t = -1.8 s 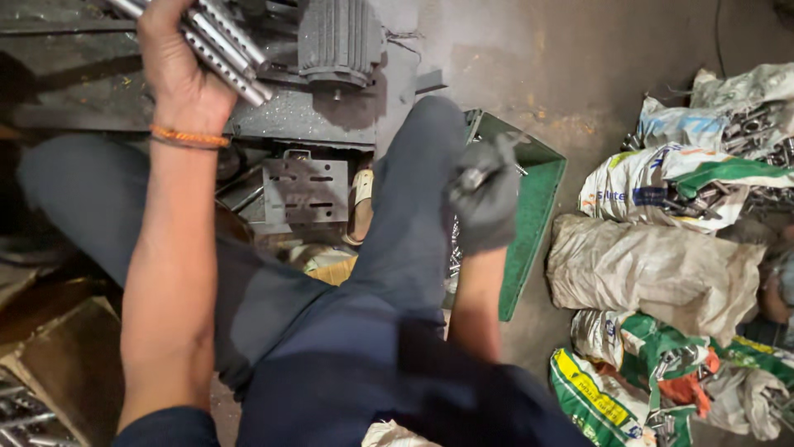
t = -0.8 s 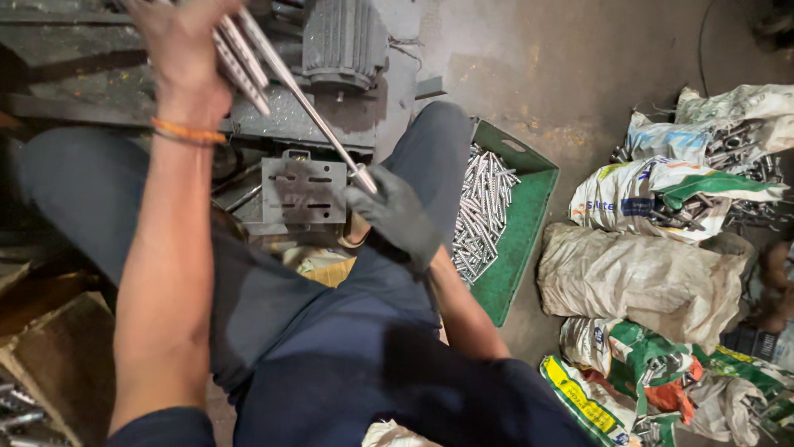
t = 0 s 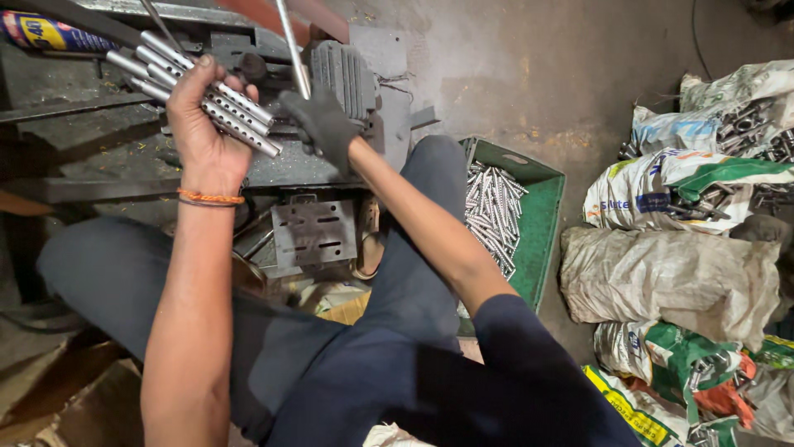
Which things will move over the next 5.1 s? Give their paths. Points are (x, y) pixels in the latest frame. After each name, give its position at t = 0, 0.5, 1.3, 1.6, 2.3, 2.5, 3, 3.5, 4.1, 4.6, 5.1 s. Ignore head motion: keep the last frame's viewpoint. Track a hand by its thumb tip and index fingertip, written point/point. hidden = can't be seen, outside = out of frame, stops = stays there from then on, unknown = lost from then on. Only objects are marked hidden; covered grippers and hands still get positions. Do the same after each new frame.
bundle of perforated metal tubes: (198, 94) (224, 92) (230, 119) (230, 118) (230, 111) (230, 112) (229, 110) (225, 108) (205, 115) (209, 112) (221, 101)
steel rod tool with handle: (295, 56) (305, 51) (297, 66) (296, 67) (295, 59) (295, 59) (295, 58) (294, 61) (275, 55) (278, 37) (284, 20)
left hand: (205, 59)/(206, 68) (229, 63)/(223, 59) (236, 94)/(231, 92) (236, 94)/(231, 91) (238, 88)/(233, 85) (238, 88)/(232, 85) (237, 86)/(231, 83) (233, 85)/(228, 81) (213, 90)/(209, 85) (217, 88)/(212, 83) (230, 78)/(224, 75)
right hand: (282, 94)/(289, 105) (293, 92)/(304, 95) (288, 107)/(300, 108) (286, 106)/(298, 105) (284, 98)/(297, 100) (282, 97)/(297, 96) (282, 94)/(296, 97) (277, 92)/(293, 95) (260, 82)/(275, 86) (256, 65)/(270, 75) (258, 42)/(268, 51)

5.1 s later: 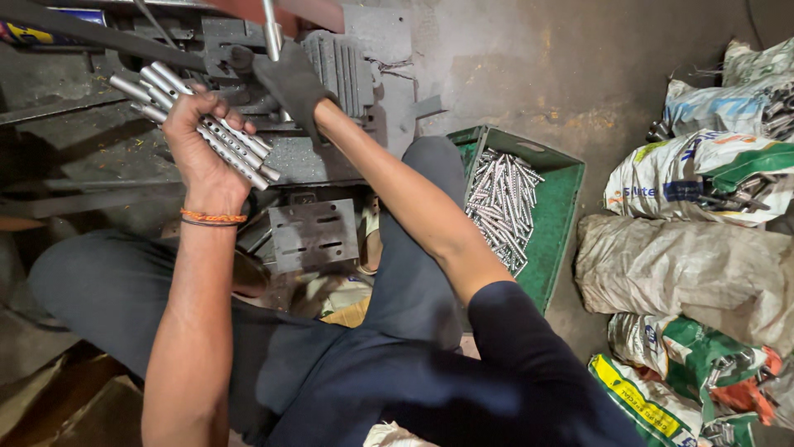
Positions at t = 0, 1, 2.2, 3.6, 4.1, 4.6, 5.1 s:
bundle of perforated metal tubes: (198, 123) (207, 120) (208, 106) (185, 130) (201, 174) (194, 191) (185, 211)
steel rod tool with handle: (270, 19) (268, 11) (273, 0) (271, 78) (280, 185) (263, 257) (262, 273)
perforated metal tube: hidden hidden hidden hidden (260, 156) (236, 227) (216, 215)
left hand: (207, 96)/(201, 91) (213, 93)/(207, 88) (215, 82)/(207, 76) (196, 104)/(192, 92) (192, 131)/(189, 130) unknown
right hand: (241, 46)/(254, 55) (231, 7)/(247, 25) outside/(238, 17) (253, 119)/(263, 138) (271, 221)/(282, 219) (254, 291)/(270, 293) (262, 323)/(277, 320)

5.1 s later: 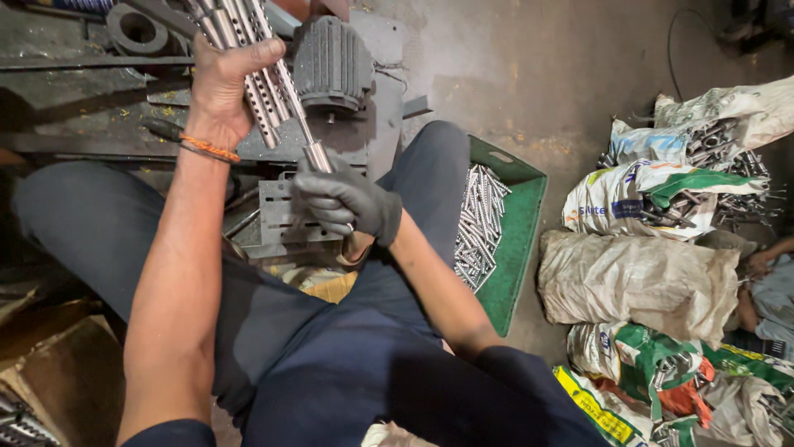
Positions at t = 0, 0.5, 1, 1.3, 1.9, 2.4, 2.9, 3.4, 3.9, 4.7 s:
bundle of perforated metal tubes: (246, 60) (234, 68) (235, 84) (235, 92) (264, 92) (191, 60) (212, 112) (237, 143) (247, 149) (257, 147)
steel rod tool with handle: (306, 130) (438, 156) (411, 176) (331, 166) (318, 114) (296, 11) (287, 41) (267, 47) (269, 48) (279, 46)
perforated metal tube: (277, 62) (473, 93) hidden hidden hidden hidden hidden hidden hidden hidden
perforated metal tube: hidden hidden hidden (261, 74) (289, 35) outside hidden hidden hidden hidden
left hand: (280, 48)/(262, 27) (242, 30)/(248, 36) unknown
right hand: (300, 180)/(312, 183) (413, 182)/(410, 199) (419, 216)/(396, 224) (361, 224)/(355, 231) (306, 160)/(309, 164) (276, 62)/(289, 75) (268, 87)/(283, 91) (246, 91)/(253, 91) (253, 94)/(259, 93) (263, 96)/(269, 97)

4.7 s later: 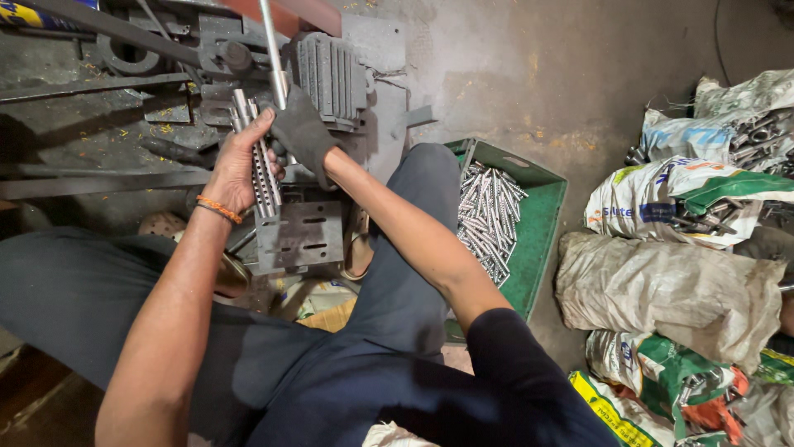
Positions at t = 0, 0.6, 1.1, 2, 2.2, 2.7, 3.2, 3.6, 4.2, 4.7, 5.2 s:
bundle of perforated metal tubes: (257, 151) (253, 149) (255, 143) (240, 128) (238, 123) (237, 130) (236, 128) (235, 126) (232, 125) (226, 126) (223, 129)
steel rod tool with handle: (274, 56) (273, 53) (274, 47) (262, 32) (261, 27) (256, 21) (248, 20) (245, 19) (244, 16) (242, 13) (238, 10)
left hand: (269, 112)/(269, 133) (266, 109)/(266, 130) (266, 102)/(266, 121) (250, 82)/(252, 102) (248, 76)/(250, 98) (243, 76)/(249, 105) (248, 84)/(243, 106) (250, 84)/(244, 102) (250, 88)/(244, 104) (252, 98)/(242, 104) (250, 107)/(236, 101)
right hand: (260, 103)/(267, 104) (258, 102)/(264, 99) (255, 90)/(261, 89) (239, 68)/(248, 74) (237, 63)/(249, 75) (220, 40)/(234, 52) (213, 33)/(229, 48) (206, 21)/(218, 42) (188, 0)/(197, 19) (195, 2)/(206, 32) (197, 6)/(197, 28)

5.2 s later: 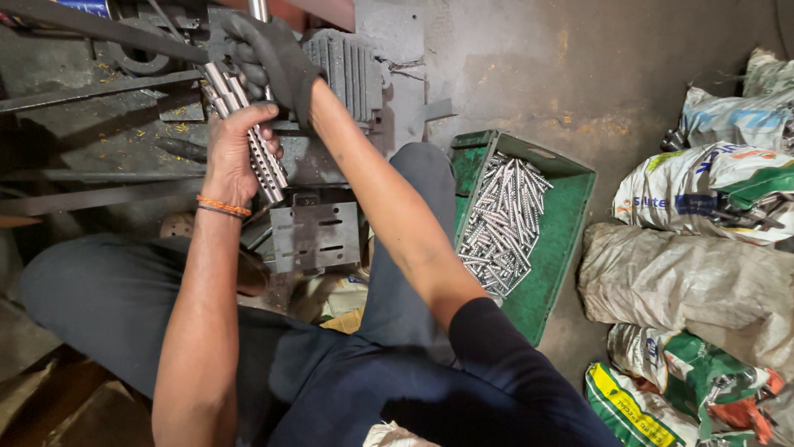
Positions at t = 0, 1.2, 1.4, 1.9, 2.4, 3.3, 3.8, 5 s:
bundle of perforated metal tubes: (246, 132) (283, 165) (275, 143) (231, 107) (243, 127) (264, 164) (208, 132) (214, 114)
steel rod tool with handle: (258, 9) (294, 51) (305, 53) (306, 148) (355, 181) (319, 159) (296, 60) outside
perforated metal tube: hidden hidden hidden hidden hidden (264, 79) (280, 3) hidden
left hand: (272, 108)/(258, 102) (308, 156)/(301, 156) (297, 146)/(291, 144) (217, 124)/(211, 108) unknown
right hand: (217, 6)/(218, 30) (279, 98)/(288, 110) (291, 101)/(297, 114) (303, 182)/(301, 167) (382, 240)/(383, 253) (313, 209)/(324, 205) (280, 109)/(292, 119) (252, 28)/(269, 49)

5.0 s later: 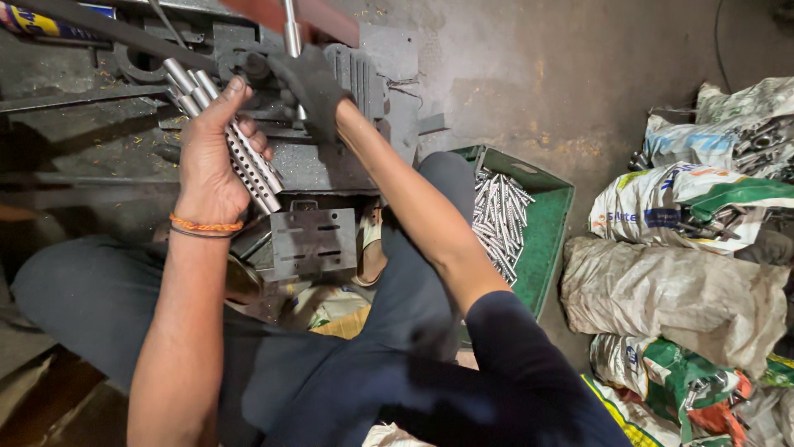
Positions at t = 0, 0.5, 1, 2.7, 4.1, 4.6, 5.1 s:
bundle of perforated metal tubes: (226, 134) (227, 122) (228, 120) (233, 164) (281, 157) stops
steel rod tool with handle: (290, 19) (294, 10) (283, 9) (334, 206) (307, 62) (306, 67) (308, 68)
left hand: (235, 81)/(245, 97) (237, 71)/(245, 89) (236, 71)/(236, 91) (209, 103)/(193, 109) (292, 119)/(287, 134) (293, 122)/(295, 135) (300, 123)/(298, 137)
right hand: (264, 50)/(280, 71) (256, 15)/(261, 34) (246, 18)/(254, 43) (363, 266)/(375, 260) (285, 106)/(296, 104) (290, 115)/(295, 119) (287, 112)/(294, 111)

